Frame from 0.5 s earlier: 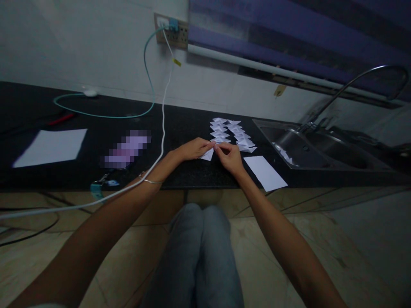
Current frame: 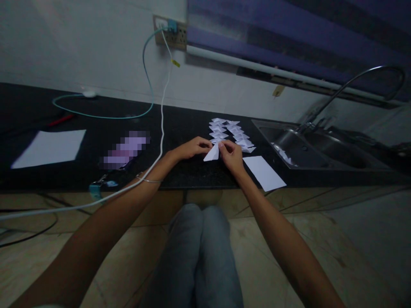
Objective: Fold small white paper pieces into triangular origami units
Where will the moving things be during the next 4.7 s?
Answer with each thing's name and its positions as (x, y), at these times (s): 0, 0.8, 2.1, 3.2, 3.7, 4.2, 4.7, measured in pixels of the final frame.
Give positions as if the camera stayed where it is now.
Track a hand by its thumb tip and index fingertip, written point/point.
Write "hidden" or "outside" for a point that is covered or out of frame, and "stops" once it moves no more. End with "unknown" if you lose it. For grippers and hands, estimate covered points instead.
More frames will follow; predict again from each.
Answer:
small folded white origami paper: (213, 153) (211, 150) (210, 149) (209, 142) (214, 137) (213, 140) (214, 143)
left hand: (214, 152)/(210, 154) (211, 153)/(213, 153) (215, 147)/(209, 153) (215, 151)/(206, 156) (211, 143)/(213, 130) (212, 138)/(209, 141) (212, 140)/(209, 141)
right hand: (218, 143)/(217, 148) (212, 145)/(213, 141) (215, 144)/(216, 147) (215, 146)/(215, 137) (217, 143)/(217, 137) (217, 143)/(217, 142) (220, 141)/(219, 142)

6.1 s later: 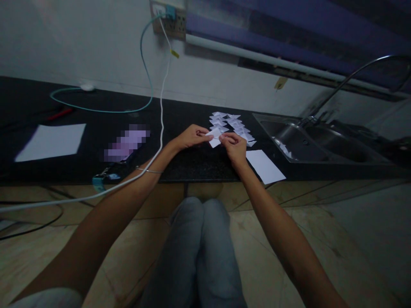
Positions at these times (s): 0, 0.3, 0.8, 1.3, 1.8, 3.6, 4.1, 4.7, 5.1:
left hand: (215, 138)/(212, 142) (215, 136)/(210, 143) (214, 131)/(213, 139) (211, 137)/(213, 134) (211, 134)/(211, 133) (218, 143)/(206, 150) (216, 146)/(208, 152) (216, 137)/(208, 151) (216, 139)/(210, 149)
right hand: (219, 136)/(221, 137) (219, 137)/(219, 137) (220, 134)/(218, 136) (220, 135)/(222, 134) (220, 137)/(220, 133) (218, 136)/(218, 146) (212, 144)/(218, 146) (212, 142)/(220, 142) (212, 140)/(215, 142)

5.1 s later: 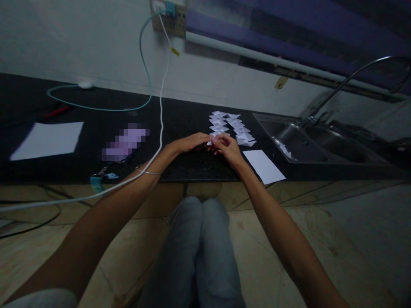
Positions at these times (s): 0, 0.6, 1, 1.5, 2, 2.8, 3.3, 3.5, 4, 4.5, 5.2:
left hand: (216, 138)/(209, 148) (217, 141)/(210, 146) (211, 141)/(213, 136) (213, 144)/(209, 147) (216, 141)/(213, 143) (214, 148)/(210, 149) (214, 152)/(209, 153) (214, 148)/(212, 149) (212, 141)/(211, 145) (206, 137)/(210, 140) (209, 139)/(214, 134)

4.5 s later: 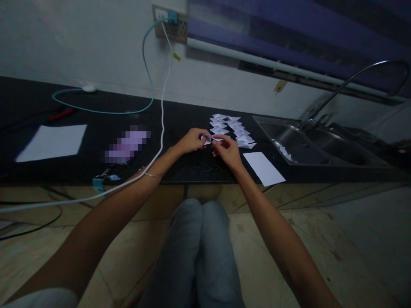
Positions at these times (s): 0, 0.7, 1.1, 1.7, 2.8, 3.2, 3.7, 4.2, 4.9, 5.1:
left hand: (206, 139)/(211, 142) (209, 141)/(214, 137) (212, 132)/(214, 145) (216, 145)/(210, 155) (216, 145)/(206, 153) (216, 140)/(209, 148) (212, 129)/(211, 137) (220, 139)/(216, 146) (219, 138)/(211, 147) (219, 140)/(211, 149)
right hand: (212, 142)/(212, 139) (208, 146)/(213, 138) (217, 142)/(213, 135) (213, 143)/(213, 139) (214, 143)/(213, 145) (215, 142)/(214, 144) (223, 135)/(223, 137) (222, 136)/(222, 138) (219, 138)/(219, 137) (217, 139)/(216, 142)

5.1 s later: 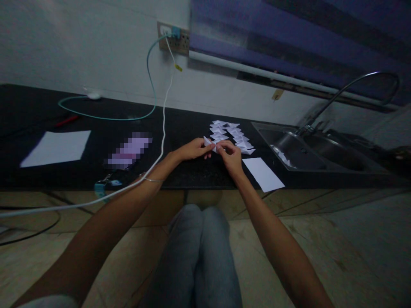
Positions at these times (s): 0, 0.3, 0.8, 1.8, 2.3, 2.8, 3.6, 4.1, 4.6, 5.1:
small folded white origami paper: (212, 145) (212, 146) (212, 146) (213, 148) (215, 151) (215, 151) (212, 152) (216, 150) (216, 153) (213, 148)
left hand: (218, 147)/(211, 155) (217, 149)/(212, 154) (216, 151)/(213, 156) (211, 154)/(215, 150) (216, 148)/(211, 153) (216, 147)/(211, 155) (218, 146)/(211, 156) (217, 148)/(211, 154) (219, 147)/(213, 155) (215, 142)/(211, 151)
right hand: (217, 145)/(216, 148) (216, 146)/(215, 149) (216, 147)/(216, 150) (216, 147)/(215, 148) (212, 153)/(210, 150) (212, 153)/(209, 153) (213, 151)/(211, 152) (217, 148)/(215, 151) stops

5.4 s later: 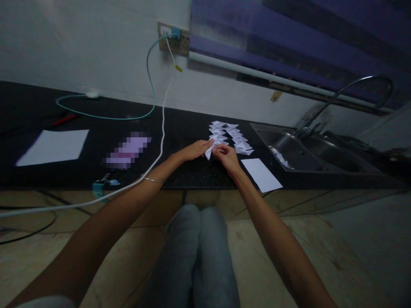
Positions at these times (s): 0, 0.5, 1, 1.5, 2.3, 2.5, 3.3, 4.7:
small folded white origami paper: (211, 150) (214, 148) (213, 148) (214, 144) (216, 149) (216, 150) (222, 150) (222, 150)
flat white paper sheet: (261, 175) (261, 175) (261, 175) (261, 175) (261, 175) (261, 175) (257, 171) (255, 166)
left hand: (215, 140)/(208, 153) (218, 150)/(208, 155) (217, 143)/(208, 154) (214, 135)/(206, 151) (213, 148)/(211, 150) (212, 148)/(210, 149) (214, 148)/(209, 149) (215, 148)/(211, 149)
right hand: (211, 150)/(214, 151) (216, 149)/(218, 149) (212, 152)/(215, 147) (215, 148)/(216, 145) (217, 151)/(215, 149) (216, 152)/(214, 151) (243, 169)/(248, 162) (253, 170)/(254, 168)

